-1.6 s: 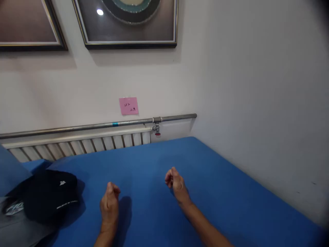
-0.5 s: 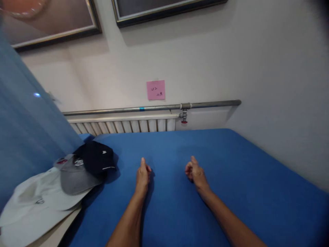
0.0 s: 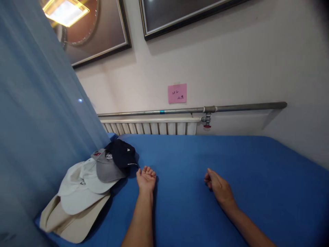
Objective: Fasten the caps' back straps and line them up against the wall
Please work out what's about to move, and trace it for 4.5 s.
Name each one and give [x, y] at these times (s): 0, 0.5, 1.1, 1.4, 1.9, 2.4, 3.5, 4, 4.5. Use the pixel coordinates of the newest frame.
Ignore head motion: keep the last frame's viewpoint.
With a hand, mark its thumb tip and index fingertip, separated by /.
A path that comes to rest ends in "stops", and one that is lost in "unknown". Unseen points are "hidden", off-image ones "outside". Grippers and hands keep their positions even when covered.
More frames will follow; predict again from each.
navy baseball cap: [122, 153] [122, 153] [122, 151] [129, 147] [163, 142] [191, 185] [190, 198] [199, 197] [198, 189]
left hand: [140, 168]/[145, 168] [136, 166]/[140, 163] [135, 159]/[136, 161] [142, 161]/[139, 163] [159, 166]/[158, 167] [163, 169]/[163, 165] [163, 166]/[162, 166] [164, 163]/[163, 162] [195, 196]/[192, 194]
right hand: [207, 168]/[205, 179] [205, 169]/[204, 180] [200, 172]/[202, 181] [200, 171]/[202, 181] [202, 169]/[202, 179] [218, 166]/[211, 179] [204, 183]/[199, 179] [205, 175]/[206, 178] [205, 174]/[207, 177]

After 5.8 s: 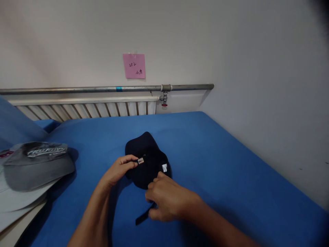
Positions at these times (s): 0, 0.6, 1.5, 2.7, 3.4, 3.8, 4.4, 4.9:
left hand: [138, 164]/[140, 163] [137, 164]/[140, 162] [138, 166]/[139, 168] [140, 169]/[140, 172] [141, 166]/[142, 166] [137, 175]/[140, 167] [142, 175]/[145, 169] [142, 172]/[142, 169]
right hand: [150, 215]/[154, 208] [154, 165]/[151, 166] [149, 166]/[150, 169] [148, 170]/[148, 173] [147, 172]/[147, 175] [145, 172]/[144, 176] [147, 172]/[145, 175] [147, 172]/[147, 171]

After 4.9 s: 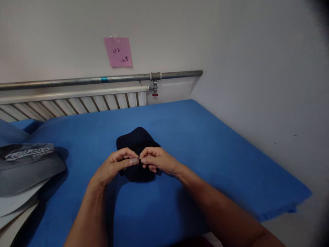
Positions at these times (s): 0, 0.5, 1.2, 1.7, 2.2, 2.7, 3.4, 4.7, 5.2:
left hand: [136, 161]/[136, 158] [132, 157]/[132, 153] [134, 163]/[133, 159] [137, 164]/[134, 161] [137, 166]/[136, 161] [132, 153]/[133, 158] [135, 163]/[128, 168] [133, 165]/[135, 162] [137, 166]/[137, 164]
right hand: [141, 160]/[141, 159] [144, 162]/[140, 156] [147, 161]/[142, 159] [146, 162]/[143, 162] [143, 164]/[141, 164] [140, 166]/[138, 162] [138, 168]/[138, 163] [143, 156]/[147, 160] [141, 165]/[134, 160]

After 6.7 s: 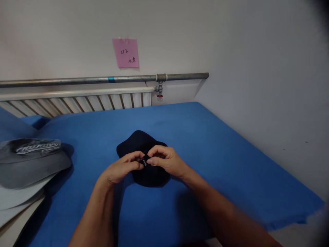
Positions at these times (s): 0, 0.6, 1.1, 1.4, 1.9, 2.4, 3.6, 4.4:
left hand: [142, 166]/[147, 163] [140, 159]/[143, 160] [141, 156]/[140, 151] [143, 157]/[141, 152] [144, 159]/[142, 154] [142, 158]/[139, 153] [142, 159]/[140, 154] [140, 159]/[138, 154]
right hand: [148, 161]/[150, 159] [147, 165]/[150, 162] [149, 158]/[151, 161] [149, 162]/[153, 165] [145, 164]/[150, 166] [151, 161]/[151, 163] [147, 161]/[149, 164] [152, 160]/[145, 157]

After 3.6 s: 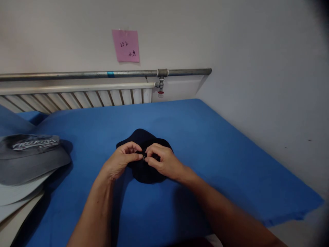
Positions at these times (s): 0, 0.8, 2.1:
left hand: [143, 156]/[140, 151] [141, 156]/[138, 151] [151, 159]/[149, 165]
right hand: [148, 158]/[150, 161] [153, 157]/[146, 154] [158, 154]/[152, 155]

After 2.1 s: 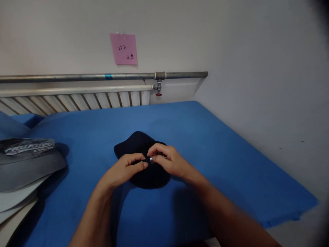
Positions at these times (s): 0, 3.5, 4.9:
left hand: [149, 163]/[146, 169] [109, 167]/[109, 164] [134, 161]/[136, 159]
right hand: [155, 157]/[149, 158] outside [156, 165]/[159, 165]

